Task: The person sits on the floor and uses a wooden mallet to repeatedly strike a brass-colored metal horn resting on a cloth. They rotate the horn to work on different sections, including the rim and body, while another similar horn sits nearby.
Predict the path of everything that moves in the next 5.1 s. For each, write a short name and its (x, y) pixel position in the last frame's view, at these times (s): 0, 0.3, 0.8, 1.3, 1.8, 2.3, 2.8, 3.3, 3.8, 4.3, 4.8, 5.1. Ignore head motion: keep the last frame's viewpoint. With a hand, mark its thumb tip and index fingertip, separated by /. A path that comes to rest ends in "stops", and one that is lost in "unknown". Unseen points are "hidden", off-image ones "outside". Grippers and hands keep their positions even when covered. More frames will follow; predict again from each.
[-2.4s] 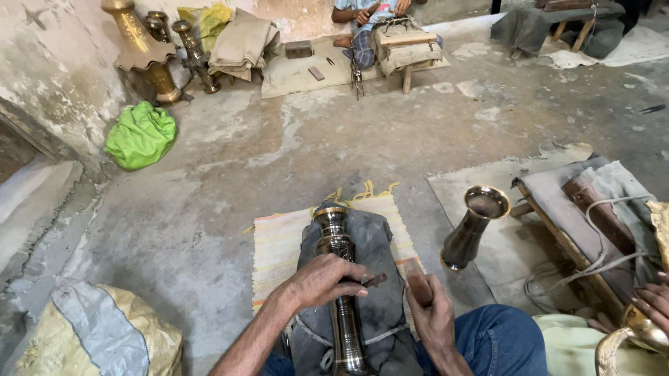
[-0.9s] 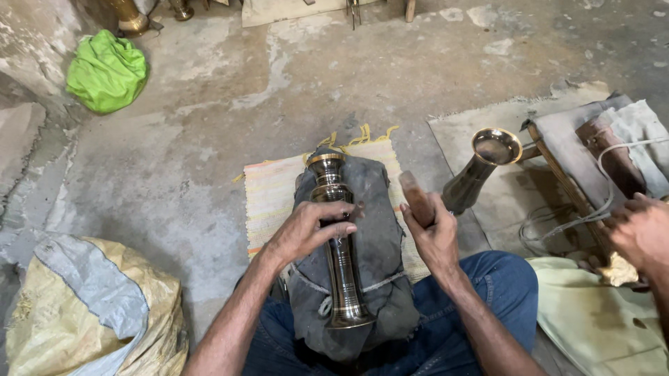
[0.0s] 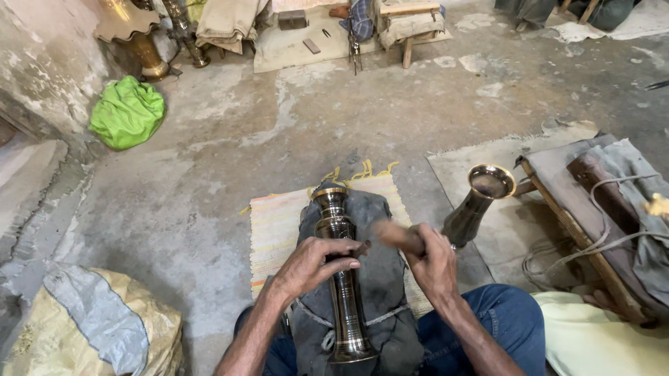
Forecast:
wooden mallet stick: (410, 240) (400, 232) (379, 221) (340, 206) (328, 208) (384, 238) (431, 244) (407, 256) (403, 233) (372, 216) (326, 204) (338, 208)
small metal chisel: (353, 252) (349, 247) (324, 247) (310, 270) (309, 271) (339, 243) (354, 258) (348, 257) (335, 247) (327, 251) (310, 259) (306, 264)
left hand: (357, 267)/(360, 247) (352, 263)/(350, 243) (329, 258)/(325, 244) (317, 264)/(309, 255) (316, 265)/(309, 263) (342, 258)/(343, 241) (351, 272)/(359, 254) (349, 270)/(355, 255) (335, 261)/(341, 244) (334, 260)/(327, 241) (317, 261)/(314, 250) (317, 262)/(312, 254)
right hand: (406, 251)/(412, 235) (402, 243)/(407, 226) (376, 227)/(376, 209) (335, 204)/(319, 198) (331, 205)/(321, 200) (384, 249)/(378, 228) (408, 248)/(419, 237) (410, 258)/(412, 246) (393, 238)/(401, 226) (377, 222)/(369, 202) (341, 212)/(325, 195) (333, 210)/(319, 197)

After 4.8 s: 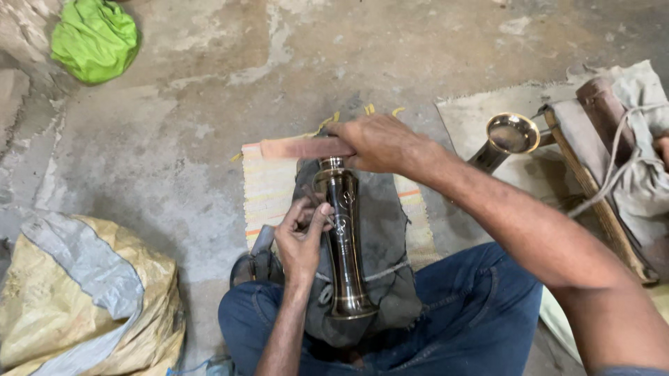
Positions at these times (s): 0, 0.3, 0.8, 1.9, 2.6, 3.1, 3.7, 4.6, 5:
wooden mallet stick: (337, 146) (349, 151) (347, 154) (366, 145) (351, 145) (363, 143) (391, 154) (423, 186) (437, 201)
small metal chisel: (318, 206) (314, 210) (309, 202) (314, 196) (316, 210) (318, 203) (332, 187) (362, 194) (371, 206)
left hand: (325, 208)/(322, 196) (326, 209)/(320, 201) (311, 197)/(309, 190) (327, 199)/(319, 189) (325, 208)/(314, 201) (331, 204)/(322, 199) (346, 196)/(335, 180) (362, 210)/(366, 187) (367, 217)/(374, 198)
right hand: (353, 156)/(335, 136) (344, 153)/(328, 138) (325, 185)/(345, 136) (356, 165)/(362, 136) (351, 149)/(334, 118) (362, 145)/(343, 131) (391, 162)/(388, 140) (413, 188)/(423, 174) (422, 193)/(432, 187)

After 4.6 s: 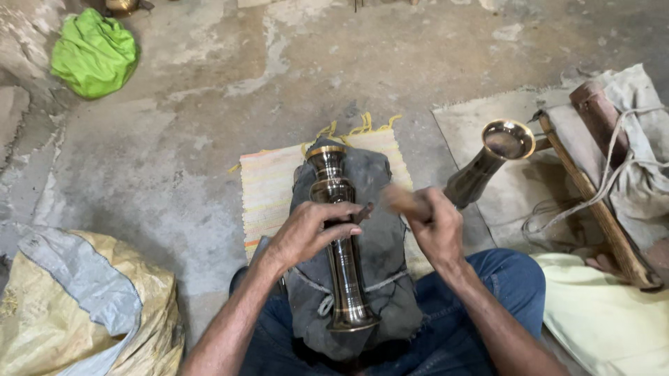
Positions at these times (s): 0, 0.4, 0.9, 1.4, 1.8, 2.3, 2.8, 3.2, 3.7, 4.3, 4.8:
wooden mallet stick: (416, 208) (430, 222) (400, 217) (374, 202) (376, 196) (380, 171) (354, 134) (391, 144) (411, 195) (424, 188) (390, 154)
small metal chisel: (356, 217) (365, 229) (345, 223) (294, 199) (292, 194) (311, 189) (314, 191) (329, 176) (360, 188) (364, 192) (324, 186)
left hand: (357, 234)/(360, 210) (362, 241)/(368, 222) (342, 237)/(350, 224) (298, 207)/(301, 204) (296, 203)/(297, 197) (326, 197)/(309, 182) (326, 196)/(308, 187) (341, 190)/(333, 168) (360, 200)/(365, 177) (359, 204)/(369, 184) (332, 194)/(322, 175)
right hand: (407, 210)/(417, 197) (416, 215)/(425, 209) (389, 224)/(398, 206) (350, 212)/(356, 181) (353, 210)/(359, 184) (370, 186)/(372, 158) (357, 151)/(353, 127) (395, 165)/(390, 138) (408, 200)/(419, 185) (409, 196)/(425, 189) (387, 164)/(384, 141)

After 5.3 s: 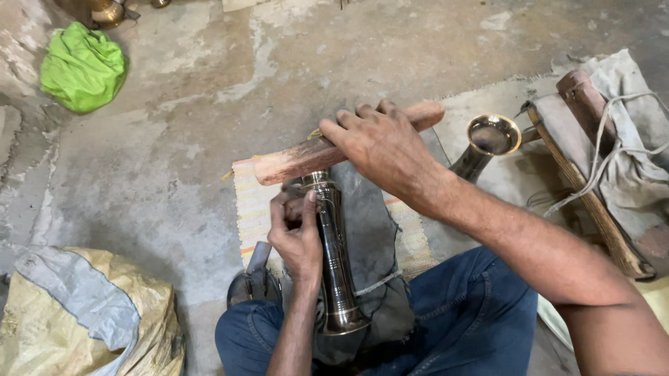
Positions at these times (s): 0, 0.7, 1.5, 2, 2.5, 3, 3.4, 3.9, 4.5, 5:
wooden mallet stick: (350, 143) (365, 143) (397, 164) (416, 181) (403, 196) (413, 180) (425, 186) (392, 175) (358, 139) (358, 145)
small metal chisel: (298, 196) (302, 200) (328, 180) (355, 183) (355, 187) (351, 178) (356, 193) (333, 179) (306, 183) (305, 186)
left hand: (311, 198)/(297, 193) (315, 195)/(300, 193) (342, 190)/(333, 169) (353, 198)/(354, 178) (348, 202)/(355, 178) (348, 195)/(351, 174) (349, 205)/(356, 188) (337, 190)/(334, 166) (316, 189)/(302, 172) (316, 193)/(302, 178)
right hand: (348, 142)/(331, 131) (358, 141)/(340, 128) (392, 172)/(393, 149) (396, 197)/(408, 188) (401, 203)/(410, 190) (400, 183)/(412, 172) (405, 197)/(416, 187) (393, 183)/(396, 161) (351, 143)/(346, 127) (356, 151)/(348, 129)

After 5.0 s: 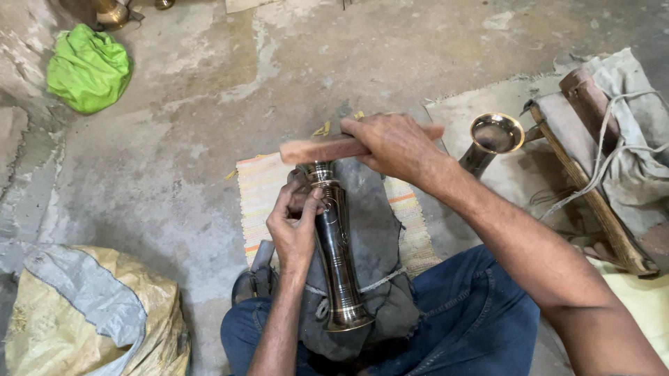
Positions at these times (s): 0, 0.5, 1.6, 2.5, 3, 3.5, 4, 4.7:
wooden mallet stick: (361, 143) (370, 141) (415, 202) (398, 186) (428, 194) (406, 190) (380, 160) (316, 152)
small metal chisel: (308, 185) (313, 189) (360, 195) (333, 188) (359, 202) (346, 195) (325, 194) (299, 213)
left hand: (319, 192)/(305, 176) (323, 196)/(306, 175) (355, 210)/(361, 188) (333, 201)/(332, 182) (351, 214)/(358, 197) (340, 211)/(345, 192) (330, 203)/(323, 193) (308, 213)/(298, 208)
right hand: (359, 149)/(350, 128) (360, 145)/(352, 129) (402, 206)/(414, 192) (391, 194)/(399, 174) (404, 198)/(415, 191) (395, 191)/(404, 184) (379, 165)/(377, 149) (323, 155)/(306, 144)

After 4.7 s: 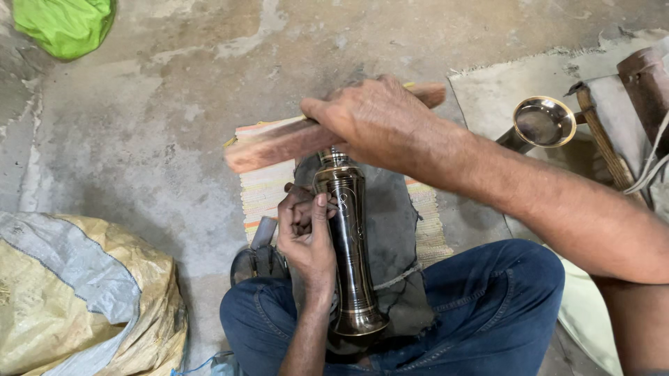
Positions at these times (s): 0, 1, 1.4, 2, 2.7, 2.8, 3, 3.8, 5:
wooden mallet stick: (334, 128) (449, 155) (427, 189) (435, 141) (418, 139) (408, 142) (404, 140) (358, 119) (327, 103)
small metal chisel: (309, 196) (364, 175) (369, 188) (347, 176) (351, 169) (342, 173) (334, 175) (309, 184) (306, 184)
left hand: (319, 198)/(308, 190) (358, 195)/(365, 170) (362, 201)/(371, 181) (349, 192)/(353, 171) (347, 190)/(345, 168) (346, 187)/(342, 164) (338, 186)/(334, 166) (318, 185)/(307, 176) (322, 185)/(306, 177)
right hand: (342, 133)/(323, 118) (416, 167)/(429, 166) (423, 184)/(435, 178) (408, 154)/(427, 127) (417, 164)/(420, 142) (412, 156)/(417, 136) (403, 144)/(400, 126) (345, 128)/(333, 110) (336, 119)/(328, 96)

